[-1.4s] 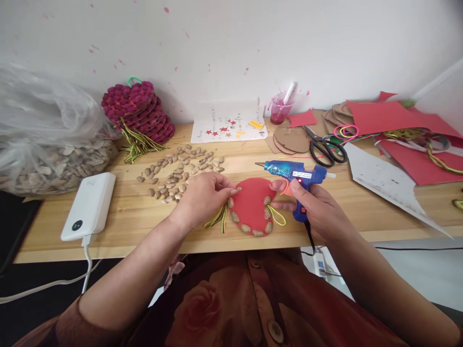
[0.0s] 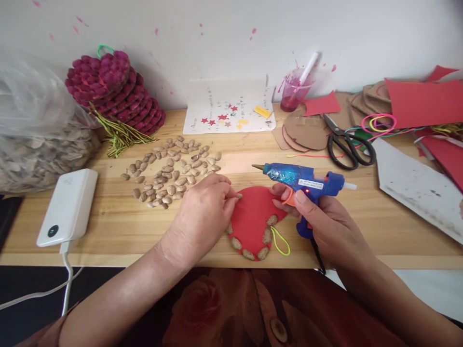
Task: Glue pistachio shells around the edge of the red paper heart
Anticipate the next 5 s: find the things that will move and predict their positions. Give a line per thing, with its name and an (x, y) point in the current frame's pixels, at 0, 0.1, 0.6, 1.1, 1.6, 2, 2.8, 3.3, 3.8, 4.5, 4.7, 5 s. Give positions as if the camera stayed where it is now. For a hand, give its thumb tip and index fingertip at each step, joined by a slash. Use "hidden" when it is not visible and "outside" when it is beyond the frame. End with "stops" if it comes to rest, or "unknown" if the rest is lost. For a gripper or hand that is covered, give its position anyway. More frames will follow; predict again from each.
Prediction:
left hand: (232, 196)/(236, 200) (231, 195)/(236, 199) (231, 195)/(235, 200) (231, 196)/(235, 201) (231, 190)/(231, 195) (233, 194)/(237, 199) (225, 191)/(234, 189) (225, 201)/(232, 191) (234, 194)/(237, 196) (233, 194)/(233, 197) (226, 192)/(233, 188) (225, 204)/(241, 193)
right hand: (293, 191)/(281, 192) (292, 191)/(280, 188) (293, 193)/(279, 193) (291, 194)/(283, 202) (292, 193)/(278, 190) (290, 194)/(281, 199) (291, 194)/(280, 198) (290, 192)/(278, 189) stops

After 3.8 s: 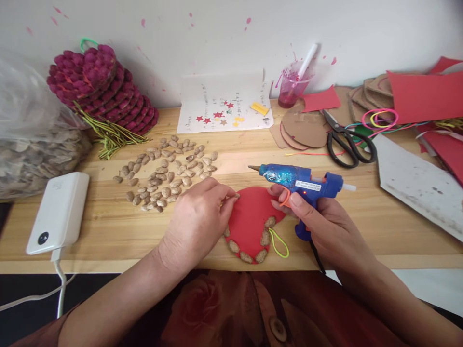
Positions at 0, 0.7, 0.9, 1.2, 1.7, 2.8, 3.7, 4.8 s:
left hand: (231, 196)/(234, 198) (230, 196)/(230, 198) (222, 194)/(229, 190) (221, 207)/(238, 195) (227, 210)/(240, 200) (233, 208)/(235, 201) (234, 204)/(234, 204) (232, 203)/(239, 202)
right hand: (287, 192)/(273, 188) (287, 193)/(274, 188) (287, 193)/(274, 187) (288, 194)/(274, 188) (286, 193)/(275, 191) (291, 186)/(279, 189) (286, 188)/(282, 186) (284, 188)/(283, 184)

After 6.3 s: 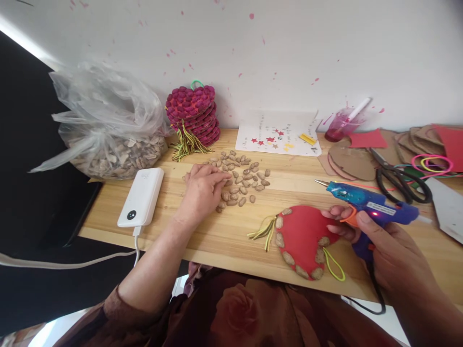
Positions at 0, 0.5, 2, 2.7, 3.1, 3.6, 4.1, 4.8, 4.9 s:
blue hot glue gun: (373, 207) (369, 206) (400, 249) (387, 260) stops
pistachio shell: hidden hidden (280, 209) (290, 220) (289, 222) (290, 223) (291, 223) (290, 221) (289, 220)
left hand: (222, 181)/(229, 178) (227, 181)/(226, 183) (289, 216)/(272, 211) (297, 226)/(281, 218) stops
right hand: (351, 211)/(341, 212) (353, 209)/(340, 210) (380, 260)/(348, 258) (360, 273)/(353, 291) (359, 276)/(352, 294) (359, 273)/(348, 290) (359, 271)/(344, 281) (358, 270)/(348, 285) (360, 271)/(349, 285)

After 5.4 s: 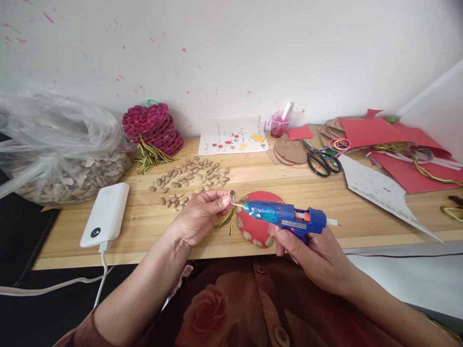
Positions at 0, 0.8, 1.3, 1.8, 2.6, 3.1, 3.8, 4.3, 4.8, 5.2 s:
blue hot glue gun: (291, 218) (290, 219) (321, 204) (329, 200) (313, 179) (321, 190) (326, 195) (319, 191) (326, 202) (321, 212)
red paper heart with tassel: (257, 222) (257, 222) (257, 222) (257, 222) (269, 217) (269, 217) (269, 217) (267, 219) (265, 218) (259, 219)
pistachio shell: (233, 196) (233, 195) (231, 194) (239, 198) (248, 215) (252, 203) (250, 200) (236, 204) (244, 210) (250, 199)
left hand: (234, 199)/(229, 198) (234, 200)/(229, 199) (233, 198)/(227, 196) (241, 199)/(236, 198) (249, 215)/(245, 216) (251, 201)/(252, 206) (243, 198)/(245, 200) (231, 202)/(234, 205) (240, 210)/(239, 212) (247, 200)/(246, 201)
right hand: (277, 231)/(279, 251) (276, 232)/(276, 252) (304, 209)/(294, 221) (317, 198)/(305, 205) (303, 177)/(294, 184) (314, 187)/(301, 197) (319, 195)/(305, 202) (312, 192)/(300, 200) (317, 204)/(306, 212) (319, 214)/(307, 232)

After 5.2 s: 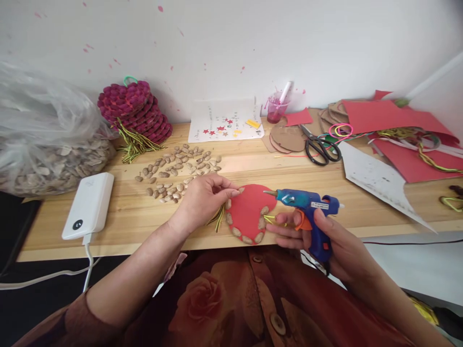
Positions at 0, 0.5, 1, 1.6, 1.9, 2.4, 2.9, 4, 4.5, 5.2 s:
blue hot glue gun: (314, 204) (313, 177) (303, 177) (301, 176) (301, 176) (301, 177) stops
left hand: (237, 191)/(236, 192) (244, 190)/(243, 194) (245, 190)/(244, 193) (243, 187)/(243, 191) (243, 187)/(242, 191) (239, 184)/(240, 185) (242, 185)/(245, 186) (243, 185)/(244, 192) (237, 183)/(243, 181) (240, 200)/(250, 192)
right hand: (312, 206)/(298, 224) (309, 178)/(292, 187) (297, 180)/(285, 188) (296, 180)/(284, 189) (296, 180)/(286, 188) (296, 182)/(285, 188) (296, 181)/(284, 188) (296, 182)/(285, 187) (294, 181)/(283, 188) (291, 183)/(283, 188)

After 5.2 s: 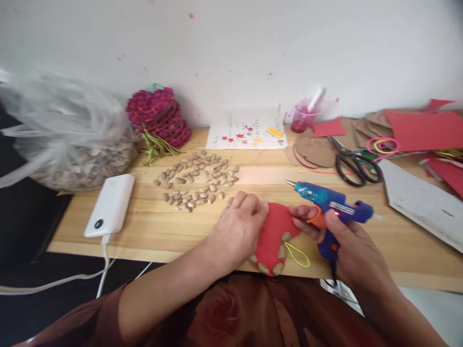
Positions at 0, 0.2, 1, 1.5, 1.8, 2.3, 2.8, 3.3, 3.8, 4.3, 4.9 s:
blue hot glue gun: (334, 205) (332, 205) (333, 206) (370, 221) (363, 235) (338, 200) (349, 193) (326, 185) (341, 183) (342, 187) (342, 188)
red paper heart with tassel: (272, 235) (272, 235) (272, 235) (268, 237) (269, 240) (274, 237) (277, 232) (277, 232) (277, 233) (280, 228) (281, 227)
left hand: (258, 218)/(268, 209) (261, 222)/(266, 210) (266, 223)/(263, 217) (251, 215)/(261, 198) (246, 226)/(252, 191) (244, 248)/(250, 207) (240, 243)/(249, 213) (250, 263)/(258, 220) (248, 258)/(241, 263) (230, 222)/(226, 234) (187, 189)/(182, 202)
right hand: (321, 207)/(309, 212) (317, 208)/(308, 212) (314, 210)/(308, 212) (357, 221)/(333, 222) (357, 238)/(331, 235) (327, 196)/(310, 205) (338, 186)/(320, 198) (315, 185)/(299, 190) (331, 178)/(314, 188) (337, 182)/(321, 193) (335, 188)/(320, 193)

